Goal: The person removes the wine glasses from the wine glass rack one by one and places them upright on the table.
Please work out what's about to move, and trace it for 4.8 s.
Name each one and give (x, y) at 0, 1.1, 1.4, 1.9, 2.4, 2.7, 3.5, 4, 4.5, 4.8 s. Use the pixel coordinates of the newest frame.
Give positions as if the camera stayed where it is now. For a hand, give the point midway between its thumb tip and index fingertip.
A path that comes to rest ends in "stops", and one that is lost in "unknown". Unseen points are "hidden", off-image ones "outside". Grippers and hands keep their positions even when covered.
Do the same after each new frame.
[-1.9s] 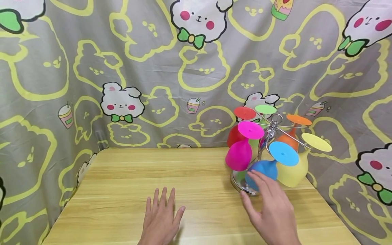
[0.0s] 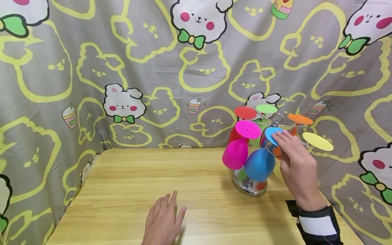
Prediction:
blue plastic wine glass: (262, 160) (271, 181) (247, 202) (229, 195) (223, 184) (223, 184) (200, 194) (195, 192) (175, 186) (164, 189)
left hand: (184, 200) (181, 192) (176, 188) (178, 189) (190, 195) (200, 199) (203, 204) (199, 204) (183, 198) (170, 201)
right hand: (282, 141) (314, 156) (289, 169) (251, 185) (236, 196) (229, 199) (210, 207) (207, 207) (213, 205) (220, 205)

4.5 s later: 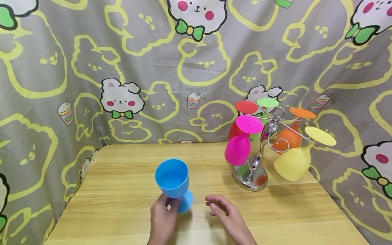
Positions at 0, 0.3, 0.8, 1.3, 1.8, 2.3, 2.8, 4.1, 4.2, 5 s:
blue plastic wine glass: (174, 183) (163, 186) (151, 190) (144, 185) (135, 176) (120, 166) (113, 159) stops
left hand: (183, 195) (169, 198) (158, 203) (151, 198) (144, 187) (130, 179) (123, 171) (128, 176) (135, 178) (167, 195)
right hand: (213, 202) (220, 202) (228, 204) (227, 205) (226, 206) (227, 209) (228, 211) (229, 207) (229, 207) (227, 196)

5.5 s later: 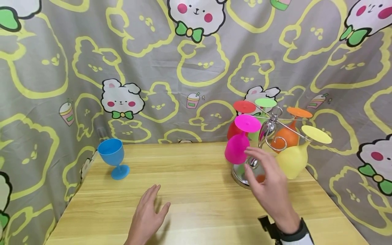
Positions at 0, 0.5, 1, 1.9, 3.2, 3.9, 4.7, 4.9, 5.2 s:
pink plastic wine glass: (239, 144) (239, 144) (236, 145) (232, 141) (231, 149) (199, 194) (195, 185) stops
left hand: (168, 195) (168, 194) (171, 195) (175, 197) (174, 196) (177, 195) (192, 192) (195, 195) (194, 195)
right hand: (249, 160) (256, 134) (250, 131) (244, 119) (259, 125) (227, 167) (208, 197) (203, 200) (201, 200)

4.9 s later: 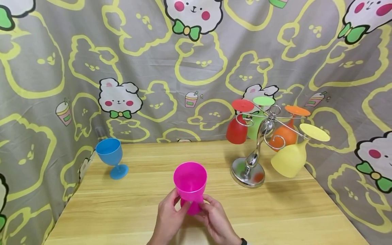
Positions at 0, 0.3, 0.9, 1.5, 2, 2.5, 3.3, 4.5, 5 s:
pink plastic wine glass: (190, 186) (191, 185) (188, 187) (172, 186) (147, 187) (143, 189) (138, 171) (136, 154) (136, 154)
left hand: (194, 194) (192, 195) (190, 199) (175, 197) (155, 199) (151, 201) (147, 184) (144, 165) (144, 163)
right hand: (202, 199) (199, 199) (197, 197) (206, 197) (226, 197) (231, 199) (229, 198) stops

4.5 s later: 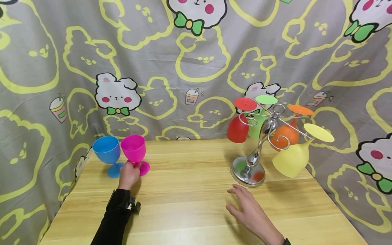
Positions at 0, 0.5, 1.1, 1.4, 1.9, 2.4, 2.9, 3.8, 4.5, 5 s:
yellow plastic wine glass: (295, 157) (295, 157) (295, 157) (295, 157) (295, 157) (295, 157) (295, 157) (294, 162) (280, 147) (293, 143)
left hand: (143, 163) (143, 162) (141, 171) (156, 181) (170, 193) (173, 193) stops
right hand: (231, 200) (230, 202) (230, 200) (225, 196) (223, 193) (258, 177) (339, 137) (321, 135) (304, 120) (319, 118)

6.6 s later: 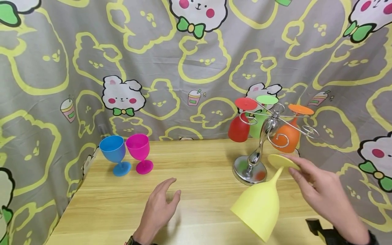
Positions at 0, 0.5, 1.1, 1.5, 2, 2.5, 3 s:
yellow plastic wine glass: (262, 202) (234, 208) (205, 193) (203, 184) (200, 182) (184, 179) (167, 182)
left hand: (182, 185) (189, 186) (206, 196) (210, 195) (205, 194) (191, 191) (173, 193)
right hand: (292, 164) (262, 183) (225, 196) (215, 199) (215, 198) (220, 195) (234, 192)

